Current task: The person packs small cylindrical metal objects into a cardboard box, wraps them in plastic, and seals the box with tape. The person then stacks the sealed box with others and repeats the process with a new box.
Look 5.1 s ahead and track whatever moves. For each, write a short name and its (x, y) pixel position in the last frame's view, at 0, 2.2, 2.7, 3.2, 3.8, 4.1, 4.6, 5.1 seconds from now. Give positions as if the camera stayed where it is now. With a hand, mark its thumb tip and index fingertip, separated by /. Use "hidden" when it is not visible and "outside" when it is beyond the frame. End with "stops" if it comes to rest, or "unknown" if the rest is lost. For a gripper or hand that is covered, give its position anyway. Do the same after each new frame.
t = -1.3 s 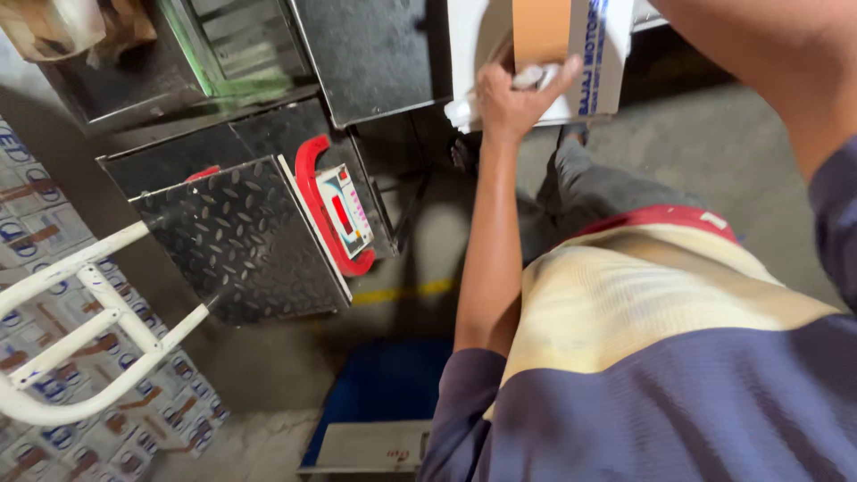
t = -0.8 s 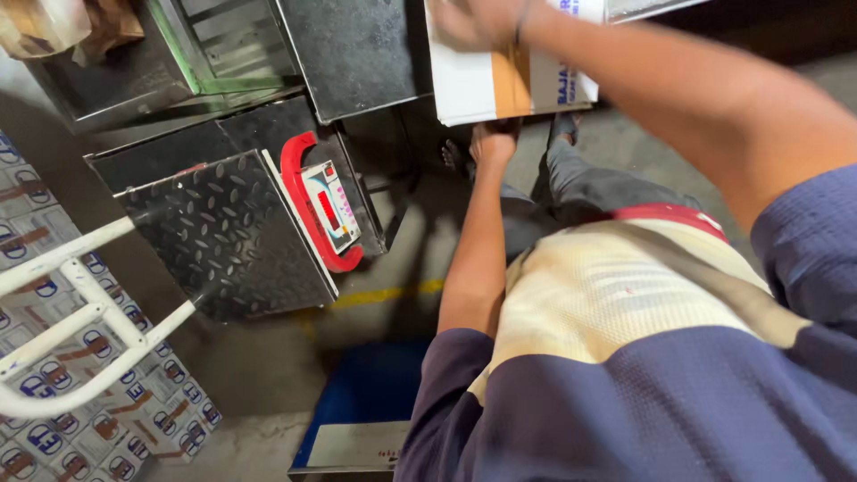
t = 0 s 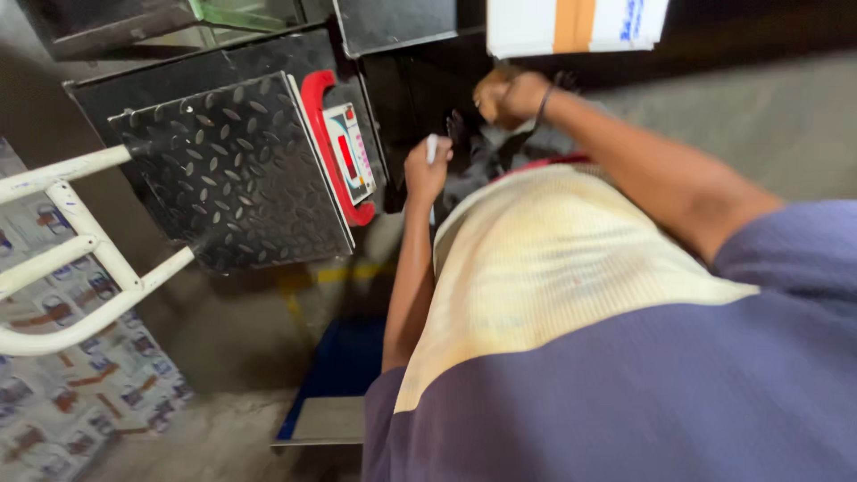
white taped carton with blue print: (576, 24) (240, 83) (460, 204) outside outside outside outside hidden
brown tape roll: (495, 96) (374, 31) stops
bundle of plastic bags: (433, 149) hidden (423, 146) hidden hidden hidden outside (678, 420)
right hand: (474, 101)/(485, 103) (165, 94)/(162, 80) (389, 252)/(393, 245) outside outside outside outside outside

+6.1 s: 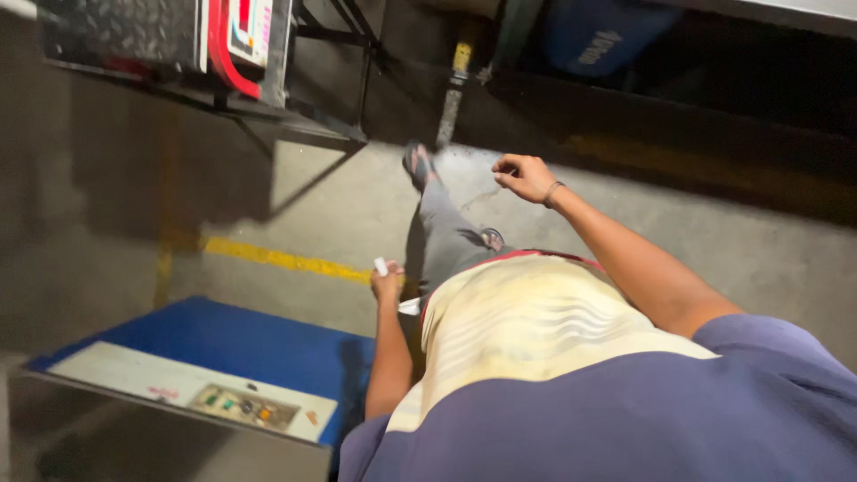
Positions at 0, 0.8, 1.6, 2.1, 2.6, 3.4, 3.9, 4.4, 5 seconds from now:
bundle of plastic bags: (388, 278) (371, 66) outside outside outside outside outside outside outside
left hand: (395, 250)/(396, 251) (389, 29)/(392, 31) outside outside outside outside outside outside outside
right hand: (495, 175)/(494, 168) outside outside unknown

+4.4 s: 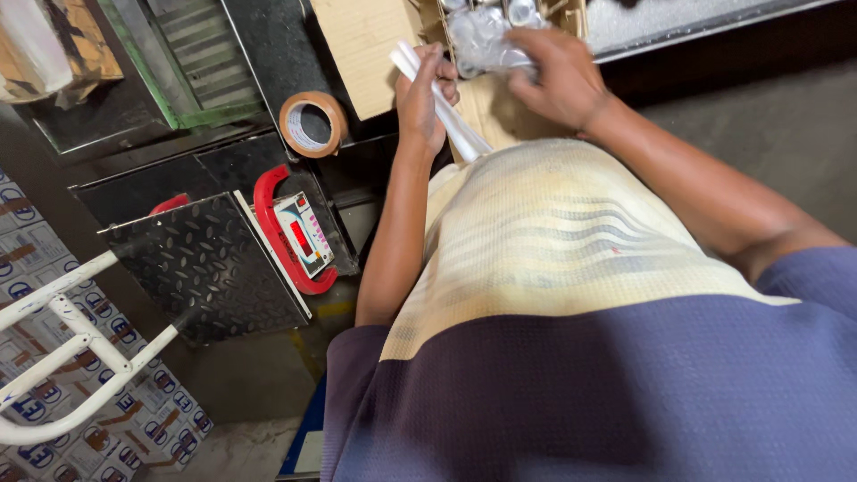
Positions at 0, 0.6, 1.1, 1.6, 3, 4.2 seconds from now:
bundle of plastic bags: (439, 100) (463, 99) (428, 44) (474, 19) (482, 53) (497, 22)
clear plastic bag: hidden (530, 51) (474, 29) outside hidden hidden
left hand: (433, 48)/(440, 51) (490, 19)/(499, 23) (452, 39)/(442, 39) (496, 7)/(489, 19) (487, 15)/outside (518, 16)/(507, 29)
right hand: (522, 87)/(520, 28) (528, 20)/(539, 14) (612, 6)/(638, 4) unknown

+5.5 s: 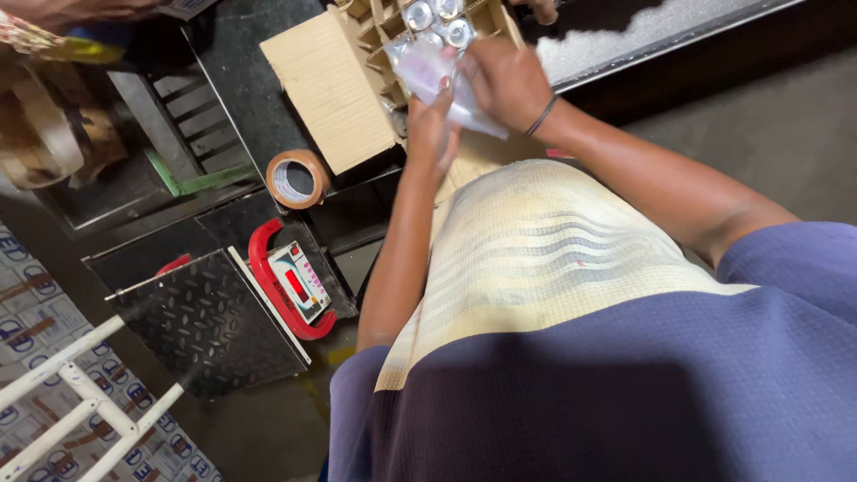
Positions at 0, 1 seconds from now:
bundle of plastic bags: (453, 104) (429, 77)
clear plastic bag: (428, 70) (456, 63)
right hand: (462, 60)/(471, 56) outside

